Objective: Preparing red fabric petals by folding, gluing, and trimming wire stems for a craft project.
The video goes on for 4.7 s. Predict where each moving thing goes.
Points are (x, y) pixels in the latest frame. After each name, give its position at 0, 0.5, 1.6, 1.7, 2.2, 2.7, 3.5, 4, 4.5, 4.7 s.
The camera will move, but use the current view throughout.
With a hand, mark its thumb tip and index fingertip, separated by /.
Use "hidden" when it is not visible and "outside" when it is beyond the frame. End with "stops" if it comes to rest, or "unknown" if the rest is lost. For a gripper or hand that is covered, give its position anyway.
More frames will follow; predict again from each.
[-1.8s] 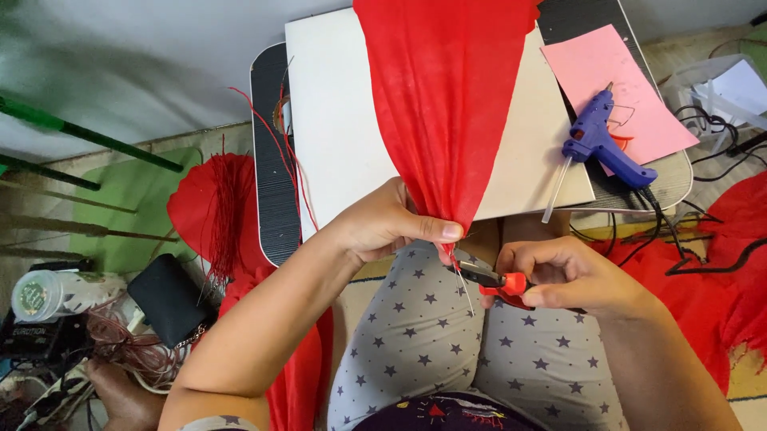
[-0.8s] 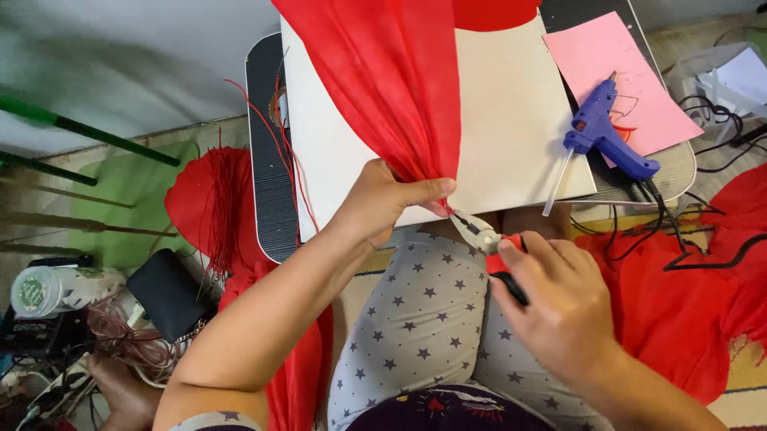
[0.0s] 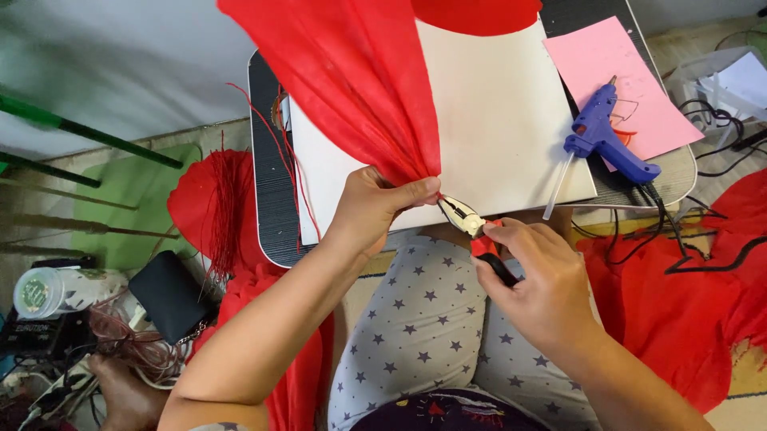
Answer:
pleated red fabric petal with wire stem: (357, 74) (399, 79) (426, 96) (429, 93) (415, 85) (373, 77) (391, 86) (434, 105) stops
pliers with red and black handles: (479, 238) (509, 249) (498, 266) (498, 266) (498, 267) (490, 249) (506, 256) (495, 280) stops
left hand: (440, 185)/(427, 172) (430, 202)/(432, 191) (445, 216)/(447, 208) (447, 217)/(447, 207) (446, 212)/(445, 195) (442, 196)/(433, 178) (423, 211)/(428, 190) (443, 233)/(447, 218) stops
right hand: (478, 249)/(486, 229) (519, 279)/(532, 277) (513, 294)/(537, 287) (513, 294)/(532, 290) (509, 296)/(520, 285) (490, 262)/(499, 234) (521, 286)/(539, 281) (515, 307)/(533, 298) stops

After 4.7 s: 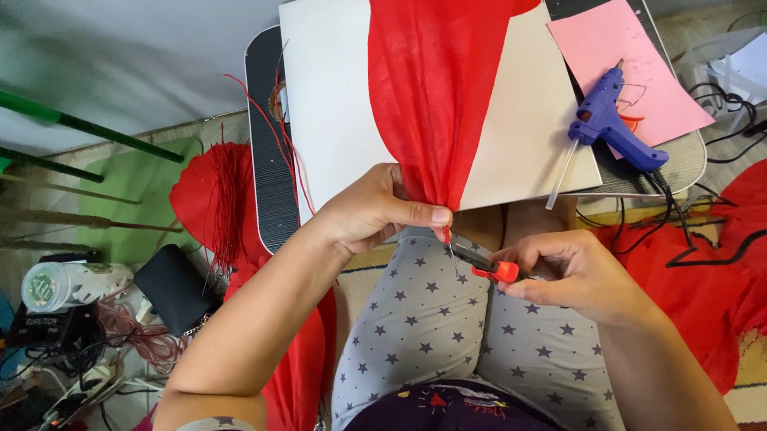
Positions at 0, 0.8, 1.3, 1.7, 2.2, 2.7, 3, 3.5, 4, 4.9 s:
pleated red fabric petal with wire stem: (434, 86) (387, 75) (320, 70) (402, 75) (421, 77) (380, 65) (308, 86) (340, 68) (395, 85) (413, 91)
pliers with red and black handles: (499, 271) (494, 256) (496, 221) (502, 261) (491, 267) (487, 253) (490, 205) (511, 246) (487, 273) (486, 274)
left hand: (442, 222)/(447, 204) (445, 199)/(437, 167) (415, 163)/(408, 155) (424, 204)/(431, 188) (437, 212)/(440, 199) (428, 189)/(424, 161) (423, 163)/(407, 152) (403, 178)/(408, 172) (430, 212)/(429, 183) (431, 215)/(435, 187)
right hand: (514, 297)/(534, 290) (494, 279)/(526, 280) (516, 233)/(516, 246) (518, 284)/(529, 280) (507, 294)/(526, 287) (483, 273)/(479, 236) (503, 205)/(494, 190) (513, 272)/(509, 257) (490, 299)/(495, 291) (493, 300)/(499, 291)

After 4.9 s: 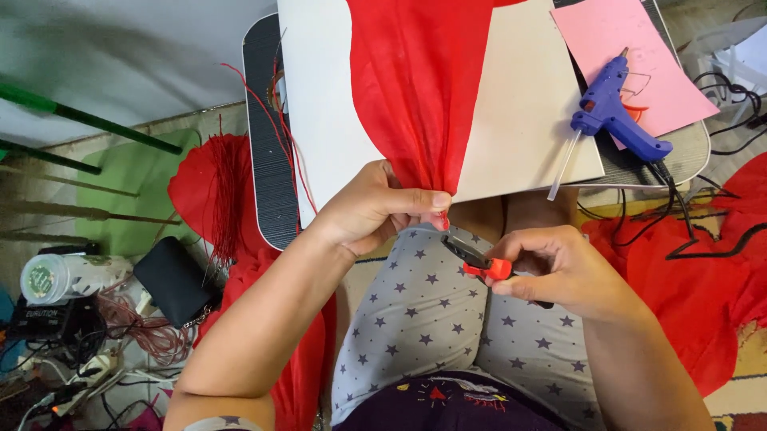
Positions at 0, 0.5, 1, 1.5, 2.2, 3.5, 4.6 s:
pleated red fabric petal with wire stem: (417, 81) (412, 79) (408, 67) (415, 40) (384, 45) (252, 55) (384, 60)
pliers with red and black handles: (490, 268) (492, 269) (491, 262) (498, 244) (488, 233) (477, 199) (488, 251)
left hand: (435, 208)/(439, 180) (438, 204)/(441, 175) (437, 197)/(439, 167) (442, 171)/(443, 152) (425, 164)/(426, 145) (436, 154)/(416, 142) (427, 185)/(426, 161)
right hand: (497, 294)/(504, 285) (495, 294)/(503, 287) (496, 285)/(510, 279) (501, 271)/(509, 260) (497, 255)/(472, 227) (482, 200)/(494, 174) (493, 275)/(507, 269)

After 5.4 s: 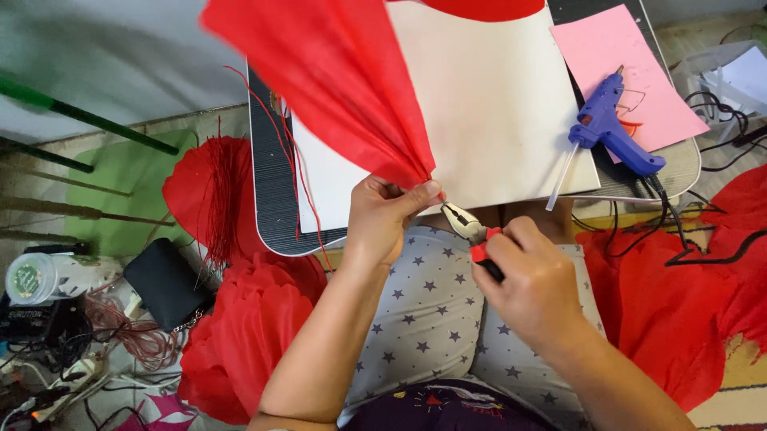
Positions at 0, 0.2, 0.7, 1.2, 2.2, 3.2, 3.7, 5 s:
pleated red fabric petal with wire stem: (338, 69) (304, 82) (358, 82) (389, 88) (330, 85) (447, 102) (435, 98) (430, 97)
pliers with red and black handles: (479, 243) (483, 225) (486, 264) (483, 269) (494, 265) (491, 276) (490, 277) (489, 284)
left hand: (435, 188)/(423, 171) (431, 179)/(419, 171) (413, 193)/(409, 175) (426, 201)/(425, 181) (401, 180)/(394, 171) (437, 211)/(447, 195) (436, 208)/(443, 192) (434, 213)/(440, 195)
right hand: (480, 246)/(497, 266) (491, 222)/(490, 245) (481, 285)/(498, 285) (477, 292)/(497, 287) (489, 286)/(515, 289) (485, 297)/(513, 294) (482, 300)/(512, 296) (487, 306)/(506, 300)

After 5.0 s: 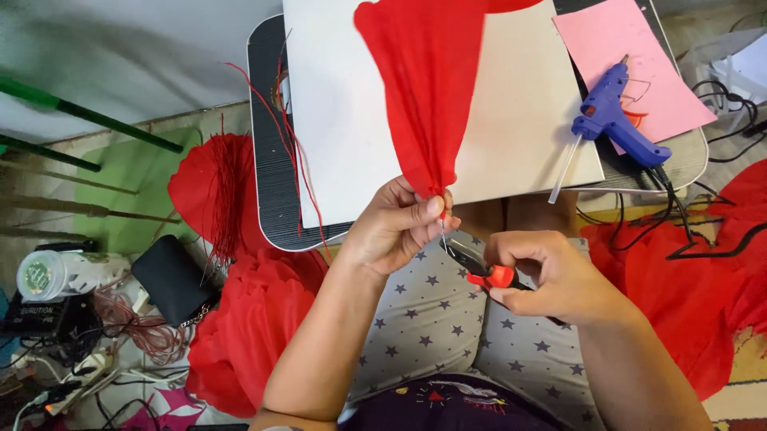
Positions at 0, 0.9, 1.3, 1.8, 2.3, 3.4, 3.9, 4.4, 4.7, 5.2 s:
pleated red fabric petal with wire stem: (427, 84) (367, 76) (241, 77) (369, 73) (399, 79) (408, 77) (322, 76) (313, 78) (360, 82) (403, 80)
pliers with red and black handles: (491, 275) (489, 258) (483, 220) (486, 268) (482, 278) (485, 276) (492, 244) (512, 257) (488, 264) (491, 273)
left hand: (434, 204)/(439, 186) (440, 192)/(433, 176) (439, 188)/(419, 173) (426, 199)/(424, 178) (436, 197)/(444, 172) (442, 201)/(450, 177) (452, 187)/(434, 169) (415, 168)/(404, 160) (427, 183)/(424, 172) (442, 196)/(446, 174)
right hand: (490, 298)/(509, 291) (478, 273)/(508, 277) (497, 222)/(496, 242) (487, 289)/(514, 287) (479, 301)/(503, 296) (472, 303)/(501, 299) (498, 236)/(505, 255) (496, 268)/(526, 273) (483, 284)/(506, 282) (481, 294)/(505, 287)

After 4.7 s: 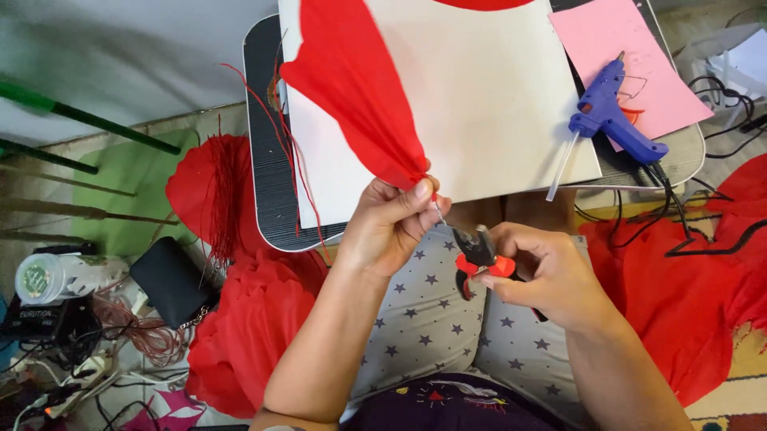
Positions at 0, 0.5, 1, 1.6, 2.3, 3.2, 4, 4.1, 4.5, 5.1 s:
pleated red fabric petal with wire stem: (354, 84) (396, 82) (410, 85) (367, 91) (220, 115) (365, 103) (366, 105) stops
pliers with red and black handles: (484, 263) (487, 273) (489, 276) (493, 268) (474, 245) (449, 282) (447, 275) (450, 271) (455, 264) (457, 260)
left hand: (422, 184)/(419, 172) (437, 197)/(441, 175) (442, 203)/(450, 178) (431, 205)/(439, 191) (447, 190)/(426, 182) (418, 210)/(418, 206) (419, 213)/(420, 203) (418, 213)/(419, 204) (420, 211)/(426, 206) (423, 208)/(425, 201)
right hand: (480, 284)/(503, 281) (478, 294)/(501, 286) (474, 297)/(501, 291) (475, 292)/(508, 290) (482, 245)/(483, 256) (447, 289)/(458, 291) (459, 290)/(459, 290) (458, 290)/(460, 287) (465, 283)/(466, 275) (467, 277)/(471, 273)

